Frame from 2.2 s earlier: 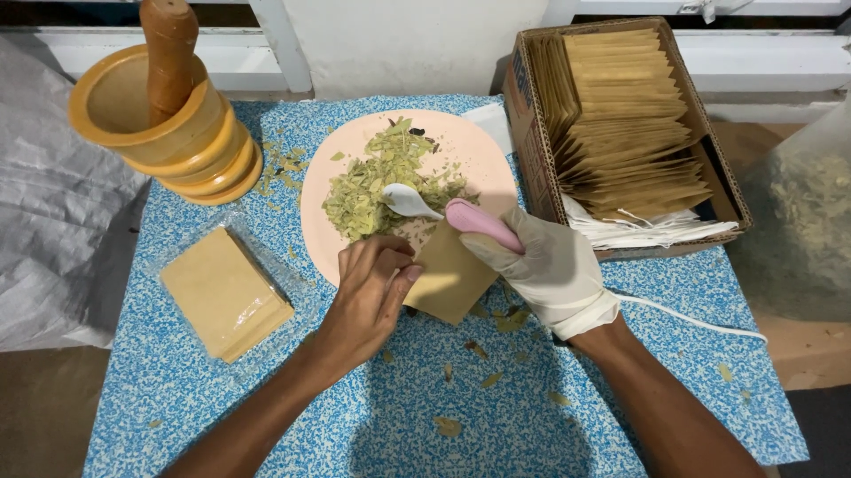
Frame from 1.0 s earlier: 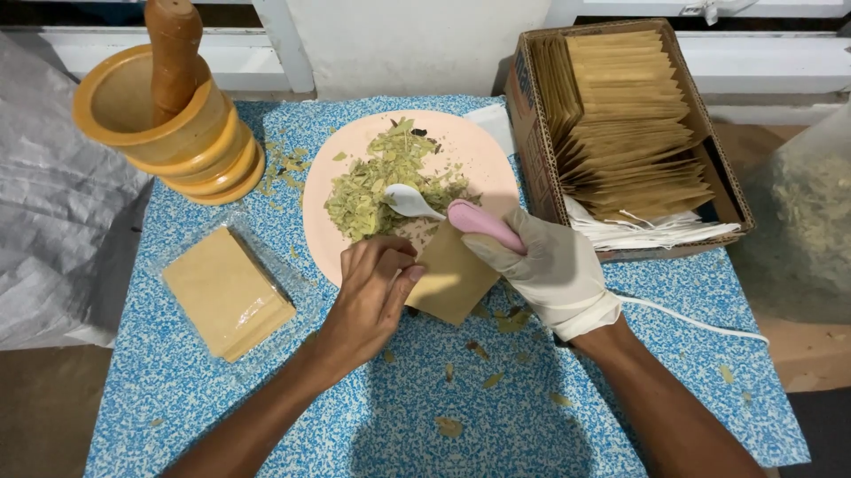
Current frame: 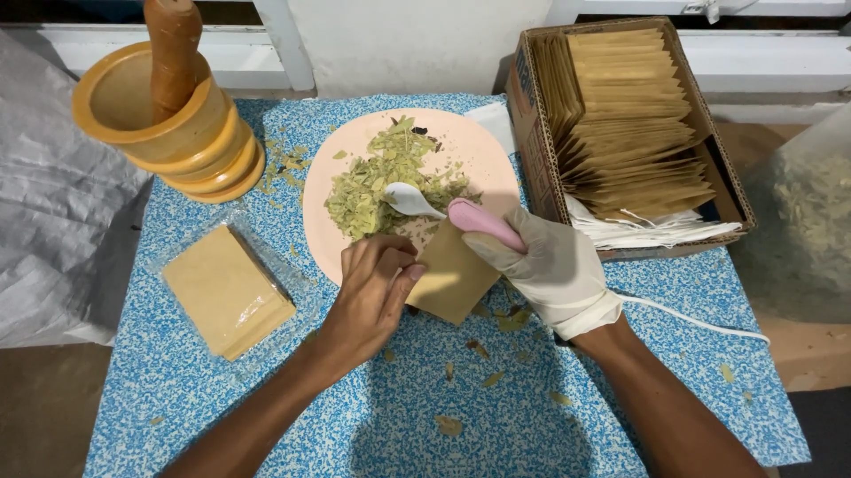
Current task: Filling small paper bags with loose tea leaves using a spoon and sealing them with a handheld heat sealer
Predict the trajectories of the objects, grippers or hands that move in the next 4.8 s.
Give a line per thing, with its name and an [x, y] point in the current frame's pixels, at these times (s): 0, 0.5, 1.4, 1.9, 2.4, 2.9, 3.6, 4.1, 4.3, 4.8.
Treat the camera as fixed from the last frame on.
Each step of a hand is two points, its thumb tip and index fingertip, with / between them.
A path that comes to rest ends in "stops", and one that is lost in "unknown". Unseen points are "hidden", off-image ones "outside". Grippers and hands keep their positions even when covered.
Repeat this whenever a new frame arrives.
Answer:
brown paper pouch: [451, 274] [451, 275] [451, 275] [451, 275] [450, 274] [450, 274] [436, 307] [436, 309] [435, 310] [431, 280]
pink heat sealer: [513, 242] [513, 242] [514, 242] [513, 241] [514, 242] [514, 244] [490, 268] [489, 269] [489, 269] [520, 230]
left hand: [419, 270]/[412, 277] [419, 271]/[412, 278] [419, 270]/[412, 277] [419, 269]/[412, 277] [417, 271]/[412, 278] [418, 270]/[412, 277] [416, 270]/[420, 274] [418, 267]/[421, 275] [417, 266]/[420, 275] [400, 254]/[405, 272]
right hand: [465, 246]/[500, 250] [461, 248]/[497, 251] [463, 246]/[499, 246] [467, 245]/[500, 247] [467, 246]/[501, 249] [470, 244]/[504, 248] [440, 274]/[475, 271] [434, 282]/[474, 285] [434, 282]/[470, 281] [481, 232]/[506, 211]

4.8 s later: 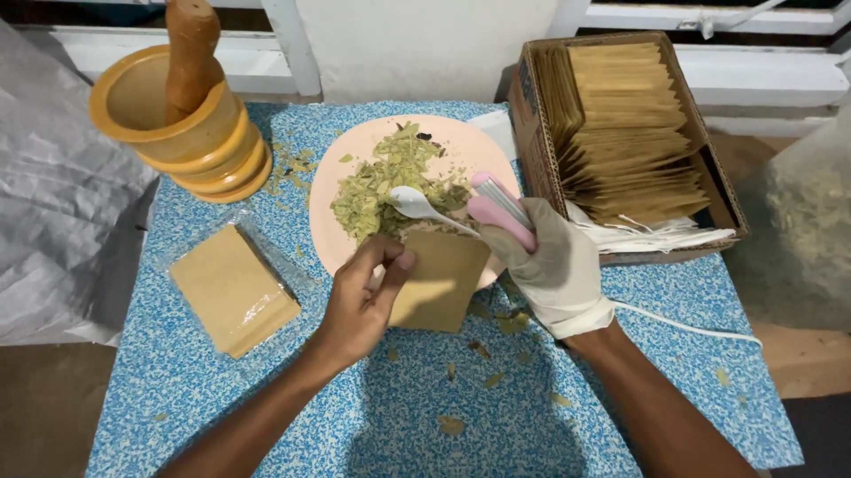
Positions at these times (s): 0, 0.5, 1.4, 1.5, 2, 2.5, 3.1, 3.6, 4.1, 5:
brown paper pouch: [436, 280] [430, 275] [434, 277] [435, 278] [433, 277] [429, 272] [433, 277] [444, 263] [448, 261] [452, 252]
pink heat sealer: [523, 232] [547, 261] [680, 334] [676, 334] [694, 348] stops
left hand: [406, 254]/[410, 272] [400, 255]/[404, 262] [401, 256]/[406, 269] [403, 257]/[405, 271] [403, 250]/[414, 264] [392, 247]/[401, 262] [397, 253]/[404, 269] [396, 250]/[408, 265] [398, 257]/[405, 255] [398, 258]/[404, 253]
right hand: [484, 235]/[509, 214] [507, 270]/[529, 235] [635, 343]/[684, 298] [629, 341]/[677, 297] [491, 311]/[523, 249] [448, 265]/[463, 271] [464, 271]/[476, 273] [496, 259]/[482, 249] [475, 244]/[483, 247] [477, 242]/[487, 241]

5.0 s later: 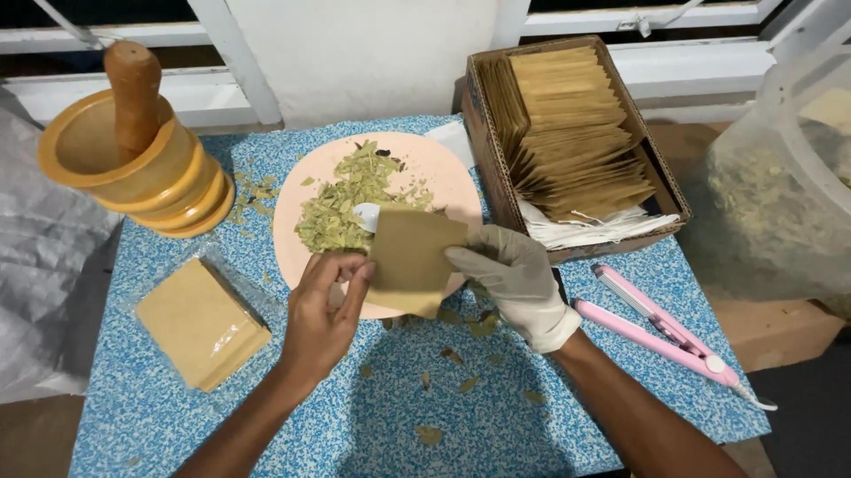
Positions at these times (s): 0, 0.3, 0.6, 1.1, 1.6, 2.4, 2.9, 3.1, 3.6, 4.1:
brown paper pouch: [414, 263] [416, 247] [445, 222] [565, 176] [612, 118] [622, 70] [622, 70] [626, 72] [628, 75] [630, 78]
left hand: [362, 275]/[367, 269] [360, 267]/[369, 264] [408, 242]/[402, 244] [534, 180]/[522, 175] [544, 116]/[541, 92] [524, 145]/[529, 138] [521, 178]/[530, 152] [534, 169]/[536, 145] [562, 170]/[534, 135] [546, 167]/[507, 139]
right hand: [437, 251]/[447, 249] [450, 248]/[459, 224] [479, 234]/[494, 167] [568, 155]/[541, 148] [639, 130]/[620, 100] [656, 63]/[656, 45] [662, 63]/[652, 47] [665, 64]/[662, 52] [667, 66]/[666, 51] [669, 69]/[667, 52]

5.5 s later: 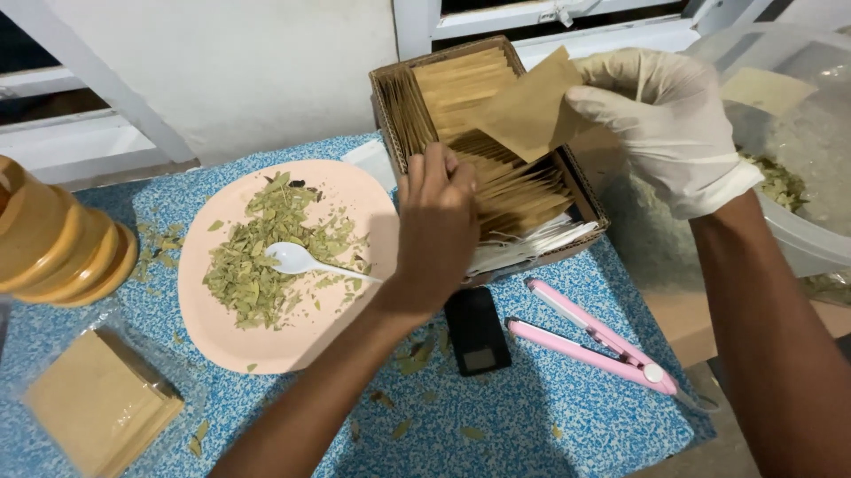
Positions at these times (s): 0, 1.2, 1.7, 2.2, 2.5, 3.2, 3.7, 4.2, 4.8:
brown paper pouch: [532, 109] [506, 139] [483, 161] [478, 170] [485, 160] [487, 153] hidden hidden hidden
left hand: [444, 187]/[470, 185] [474, 190]/[463, 176] [469, 194]/[458, 176] [471, 182]/[461, 170] [478, 173]/[468, 179] [478, 181]/[465, 189] stops
right hand: [564, 95]/[567, 91] [540, 130]/[530, 114] [509, 156]/[496, 140] [502, 161]/[495, 162] [511, 158]/[507, 151] [517, 161]/[517, 149] [521, 163]/[520, 156] [528, 171]/[527, 163] [532, 170]/[534, 179]

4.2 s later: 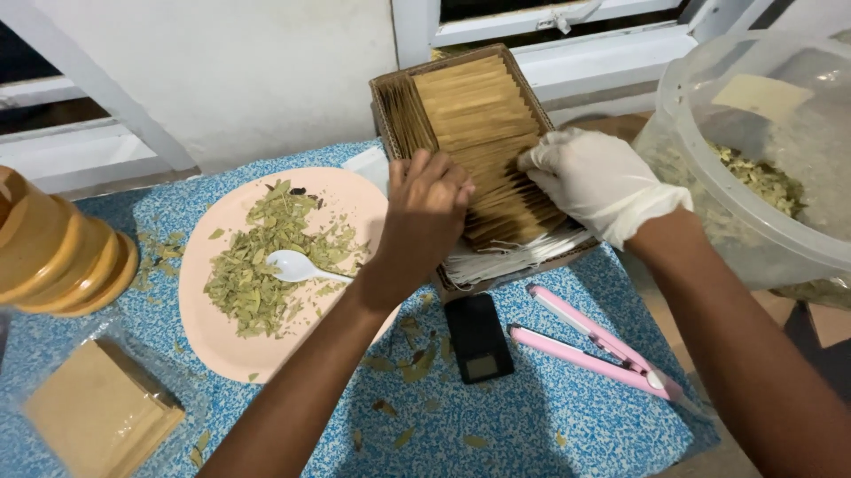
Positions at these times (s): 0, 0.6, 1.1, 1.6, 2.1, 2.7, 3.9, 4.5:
left hand: [473, 183]/[464, 196] [474, 184]/[463, 194] [458, 183]/[457, 171] [465, 202]/[477, 174] [480, 213]/[477, 187] [486, 209]/[480, 202] [515, 203]/[507, 185] [500, 198]/[504, 174]
right hand: [528, 177]/[527, 169] [532, 176]/[534, 185] [544, 180]/[537, 154] [539, 209]/[526, 174] [547, 237]/[532, 189] [544, 222]/[521, 175] [534, 220]/[539, 218] [529, 236]/[529, 230]

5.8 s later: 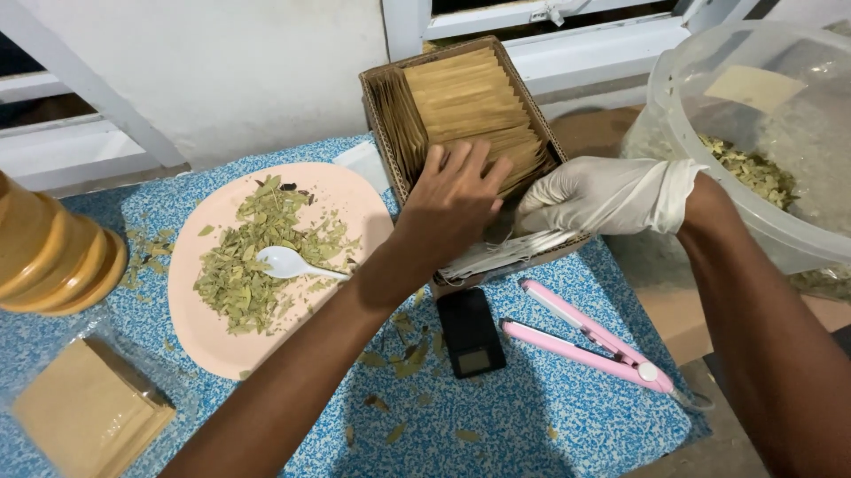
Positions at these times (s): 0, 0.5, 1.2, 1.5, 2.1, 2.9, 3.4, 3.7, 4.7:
white drawstring tea bag: hidden [522, 213] [461, 206] [369, 274] [344, 313] [354, 325] [337, 328] [334, 330] [329, 336]
left hand: [488, 196]/[497, 166] [484, 180]/[493, 165] [409, 191]/[434, 173] [360, 275]/[353, 274] [333, 319]/[332, 322] [340, 324]/[337, 321] [330, 318]/[325, 326] [329, 320]/[310, 322] [325, 324]/[315, 324]
right hand: [533, 230]/[511, 223] [535, 195]/[540, 215] [478, 175]/[471, 191] [362, 240]/[348, 224] [349, 320]/[350, 316] [355, 323]/[363, 311] [347, 328]/[355, 319] [352, 322]/[354, 319] [351, 311]/[342, 298]

